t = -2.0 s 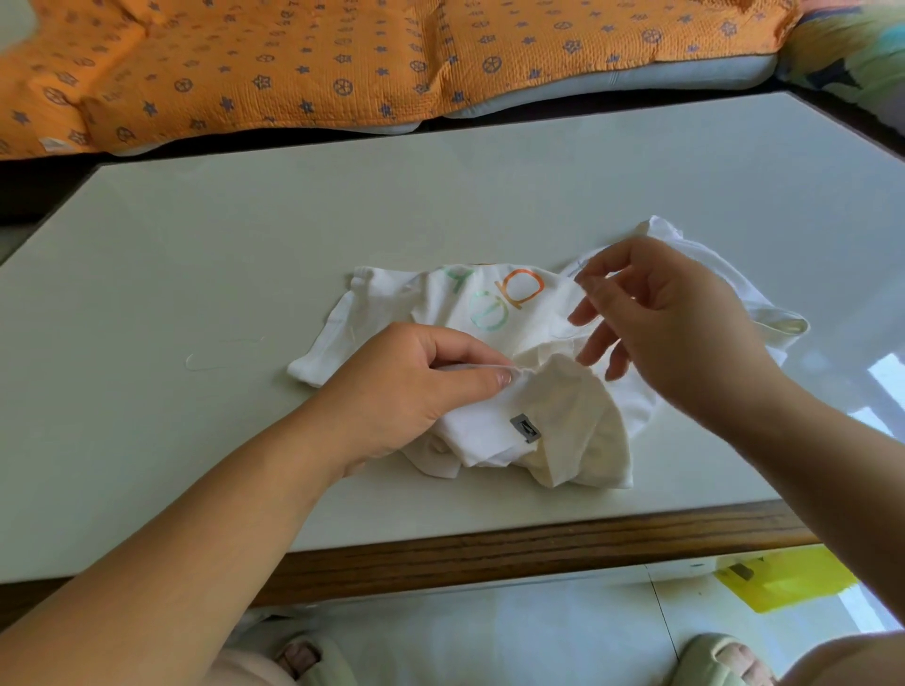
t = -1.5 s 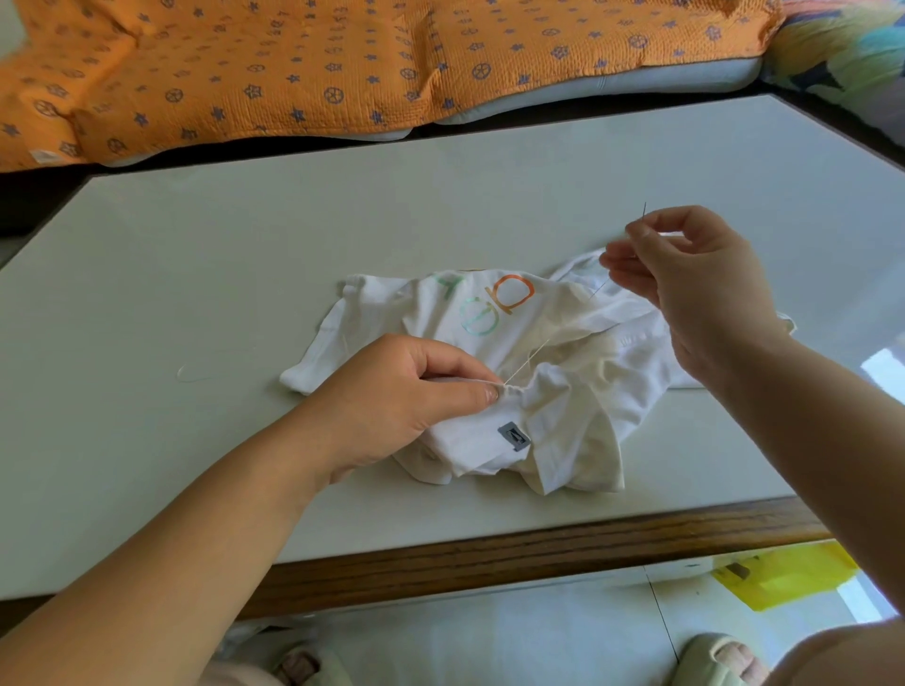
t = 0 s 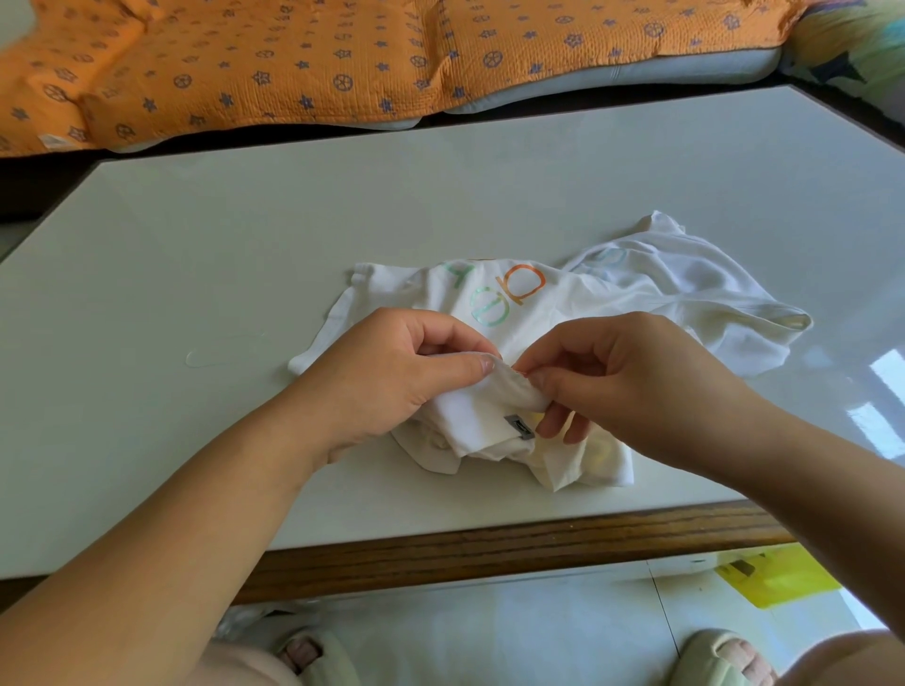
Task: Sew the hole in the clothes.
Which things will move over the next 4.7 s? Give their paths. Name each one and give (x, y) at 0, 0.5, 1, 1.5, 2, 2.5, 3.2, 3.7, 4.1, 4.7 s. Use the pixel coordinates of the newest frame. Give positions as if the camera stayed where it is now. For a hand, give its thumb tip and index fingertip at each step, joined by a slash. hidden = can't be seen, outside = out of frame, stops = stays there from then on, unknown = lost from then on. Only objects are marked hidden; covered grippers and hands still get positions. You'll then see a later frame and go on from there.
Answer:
white shirt with colored letters: (534, 322) (535, 323) (525, 325) (530, 348) (542, 333) (545, 334) (544, 334) (536, 331) (530, 318) (531, 319)
sewing needle with white thread: (512, 368) (510, 371) (514, 364) (530, 317) (622, 230) (686, 201) (702, 184) (559, 280) (488, 358) (488, 362)
left hand: (490, 365)/(505, 364) (492, 366)/(504, 367) (507, 372)/(514, 369) (506, 365)/(509, 366) (503, 364)/(512, 369) (497, 360)/(508, 367) (491, 359)/(500, 368) (478, 351)/(487, 353) (469, 349)/(478, 351) (481, 357)/(483, 355)
right hand: (538, 375)/(514, 386) (534, 376)/(513, 384) (519, 377)/(516, 365) (537, 310)/(537, 323) (610, 239)/(616, 237) (654, 224)/(651, 217) (678, 213)/(672, 203) (569, 282)/(561, 286) (516, 380)/(496, 384) (516, 384)/(493, 385)

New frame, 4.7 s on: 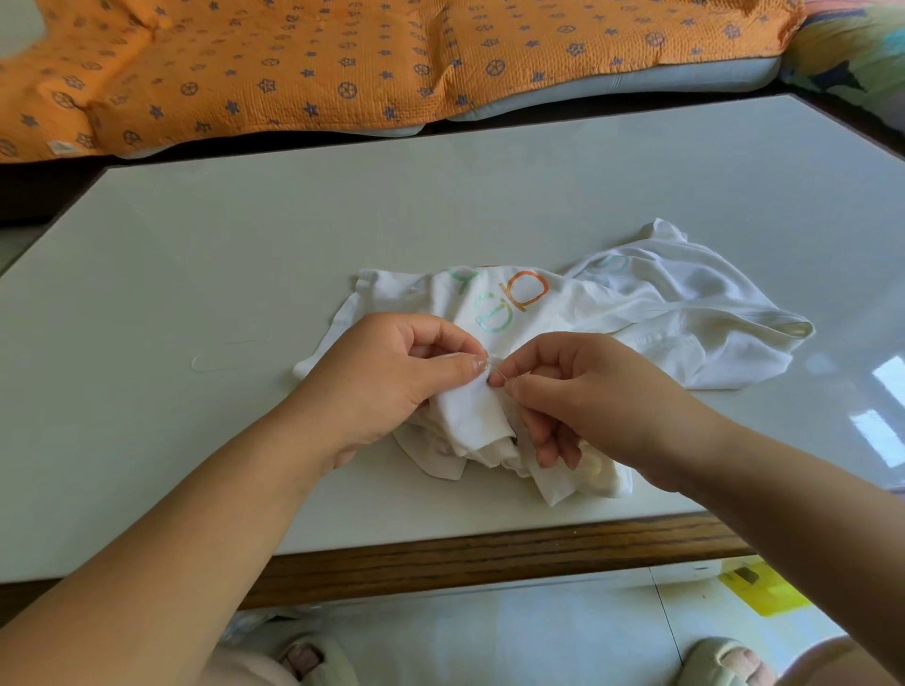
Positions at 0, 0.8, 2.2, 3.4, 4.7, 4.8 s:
white shirt with colored letters: (534, 325) (538, 310) (525, 353) (533, 316) (532, 347) (545, 339)
sewing needle with white thread: (492, 368) (515, 359) (516, 340) (509, 369) (564, 274) (586, 254)
left hand: (485, 363)/(488, 361) (498, 384)/(518, 374) (483, 372)/(493, 375) (482, 370)/(492, 378) (496, 372)/(504, 374) (497, 373)/(505, 374)
right hand: (519, 390)/(497, 391) (513, 339)/(511, 355) (534, 337)/(513, 346) (533, 364)/(506, 373) (570, 269)/(564, 280) (587, 259)/(585, 262)

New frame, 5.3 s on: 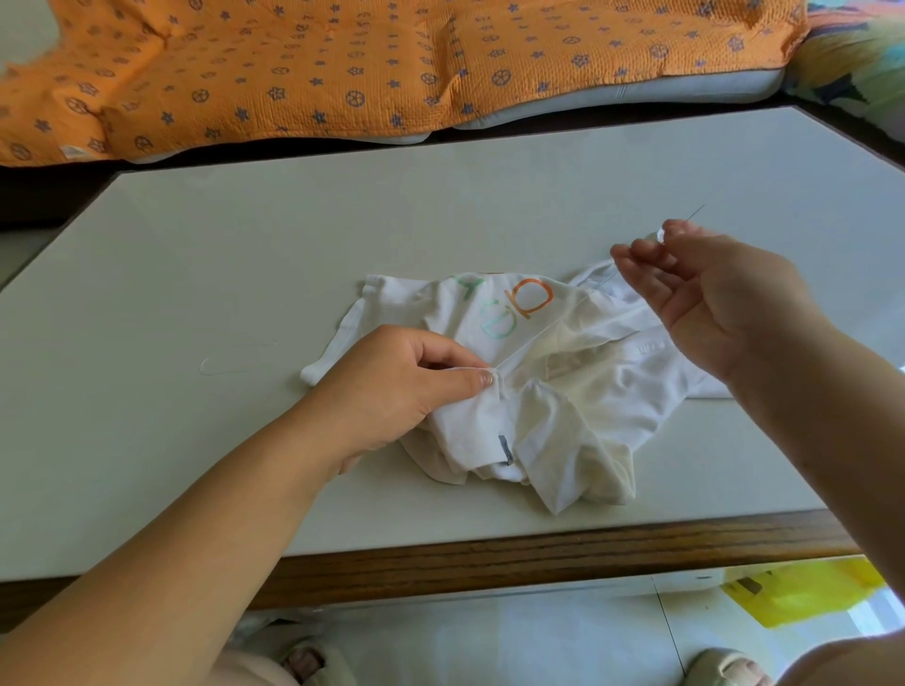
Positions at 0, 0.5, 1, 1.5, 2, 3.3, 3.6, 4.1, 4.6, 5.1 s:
white shirt with colored letters: (550, 347) (542, 324) (542, 342) (542, 342) (541, 342) (542, 338) (543, 338) (543, 338) (543, 338) (542, 330)
sewing needle with white thread: (693, 215) (490, 376) (472, 394) (473, 391) (476, 391) (481, 382) (481, 384) (480, 384) (484, 383) (487, 371)
left hand: (491, 375)/(497, 378) (481, 373)/(492, 375) (459, 378)/(468, 381) (459, 378)/(465, 379) (474, 392)/(479, 391) (471, 373)/(482, 370) (468, 372)/(477, 367) (466, 370)/(474, 364) (472, 378)/(480, 369) (478, 382)/(480, 372)
right hand: (664, 236)/(662, 229) (499, 361)/(497, 376) (489, 414)/(476, 421) (489, 408)/(476, 415) (485, 399)/(478, 415) (494, 402)/(474, 383) (490, 405)/(471, 379) (489, 410)/(470, 383) (492, 408)/(477, 393) (495, 390)/(493, 389)

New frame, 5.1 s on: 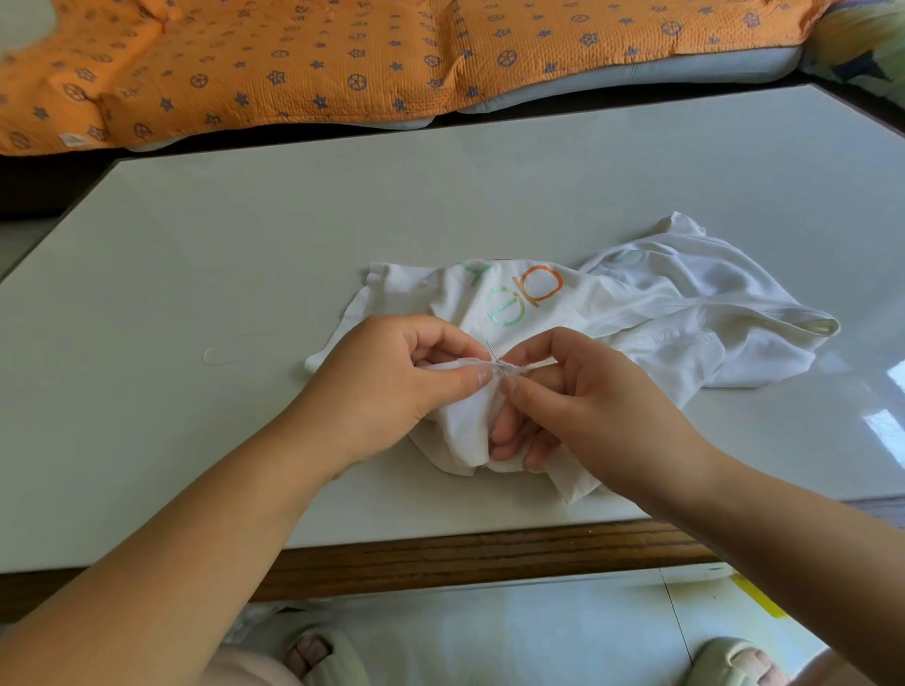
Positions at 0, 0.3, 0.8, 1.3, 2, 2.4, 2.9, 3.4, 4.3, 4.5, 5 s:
white shirt with colored letters: (554, 318) (556, 318) (556, 318) (555, 321) (543, 332) (533, 312) (538, 317) (539, 315) (547, 335) (554, 333) (557, 334)
sewing needle with white thread: (498, 361) (496, 354) (498, 354) (494, 372) (557, 365) (505, 355) (490, 359) (502, 357) (543, 306) (612, 237) (688, 187)
left hand: (488, 372)/(490, 361) (490, 372)/(498, 363) (487, 369)/(498, 360) (478, 357)/(483, 350) (469, 345)/(475, 344) (472, 348)/(482, 348) (473, 355)/(476, 350) (482, 351)/(484, 342) (505, 368)/(517, 358) (509, 370)/(519, 359) (501, 380)/(512, 374)
right hand: (505, 380)/(504, 379) (506, 379)/(502, 375) (501, 382)/(485, 361) (498, 392)/(481, 347) (557, 367)/(545, 349) (519, 368)/(508, 360) (522, 378)/(505, 385) (513, 361)/(506, 378) (560, 275)/(560, 290) (598, 247)/(597, 250) (677, 196)/(669, 198)

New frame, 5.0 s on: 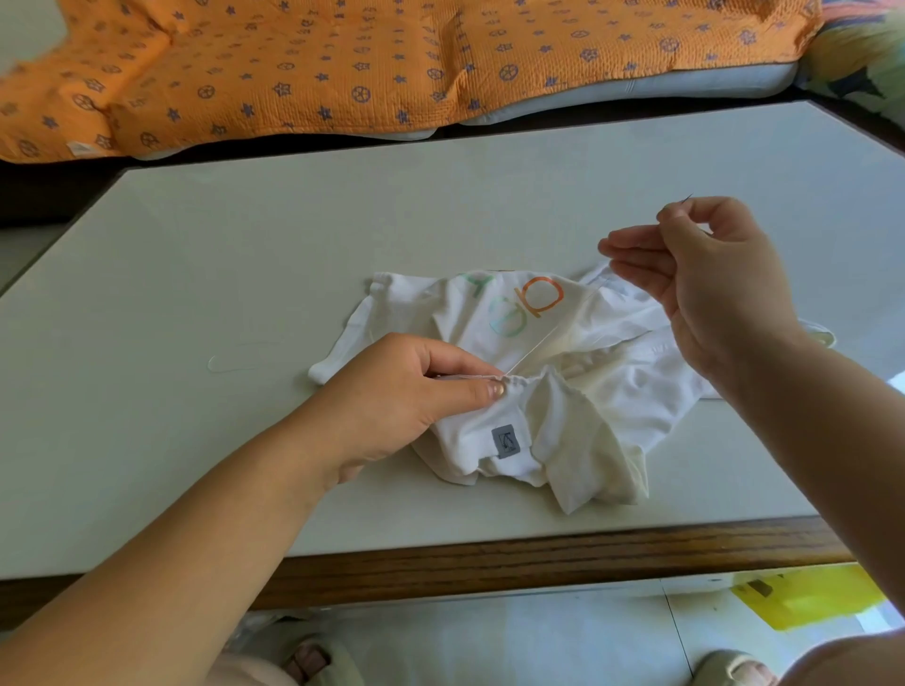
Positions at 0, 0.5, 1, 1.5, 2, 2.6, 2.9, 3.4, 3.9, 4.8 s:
white shirt with colored letters: (557, 345) (570, 312) (521, 358) (540, 348) (547, 327) (550, 331) (552, 334) (539, 323) (555, 351) (549, 316)
sewing needle with white thread: (686, 202) (505, 360) (526, 340) (554, 337) (513, 381) (506, 386) (507, 388) (509, 355) (603, 278) (534, 335)
left hand: (502, 390)/(514, 385) (495, 368)/(506, 376) (494, 384)/(499, 380) (493, 382)/(499, 379) (492, 379)/(501, 377) (496, 381)/(502, 380) (504, 393)/(509, 389) (523, 386)/(521, 383) (506, 388)/(512, 385) (510, 375)/(511, 379)
right hand: (674, 211)/(667, 213) (511, 367)/(519, 372) (529, 350)/(535, 366) (552, 331)/(552, 350) (531, 386)/(516, 396) (530, 391)/(511, 401) (519, 397)/(511, 408) (498, 383)/(513, 378) (599, 282)/(600, 285) (513, 356)/(510, 371)

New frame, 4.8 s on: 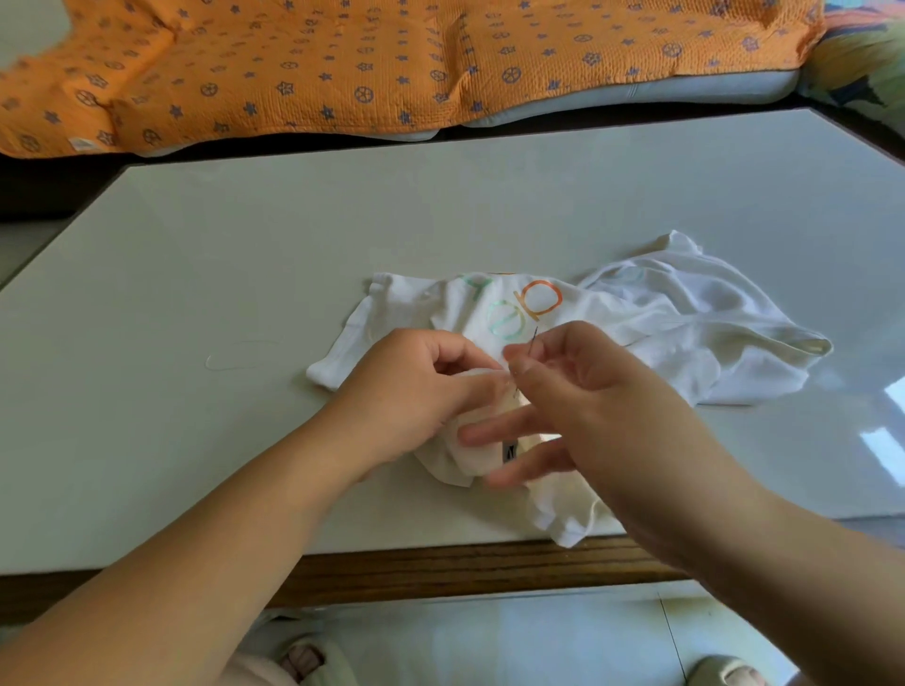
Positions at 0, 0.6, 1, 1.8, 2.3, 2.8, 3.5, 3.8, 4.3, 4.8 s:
white shirt with colored letters: (549, 320) (512, 352) (549, 340) (551, 340) (550, 331) (550, 325) (549, 327) (548, 327) (550, 336) (550, 335)
sewing needle with white thread: (533, 338) (523, 341) (499, 382) (502, 383) (512, 360) (507, 355) (501, 363) (501, 373) (501, 381) (508, 378)
left hand: (509, 378)/(509, 382) (488, 377)/(491, 377) (481, 372)/(488, 376) (487, 378)/(495, 374) (503, 384)/(504, 373) (500, 375)/(513, 361) (490, 373)/(497, 365) (489, 365)/(493, 361) (483, 365)/(488, 361) (500, 378)/(504, 373)
right hand: (512, 359)/(509, 374) (531, 352)/(532, 357) (525, 398)/(508, 407) (519, 398)/(509, 408) (514, 374)/(512, 387) (505, 371)/(497, 364) (513, 396)/(490, 360) (516, 399)/(517, 379) (520, 414)/(506, 410) (517, 396)/(510, 402)

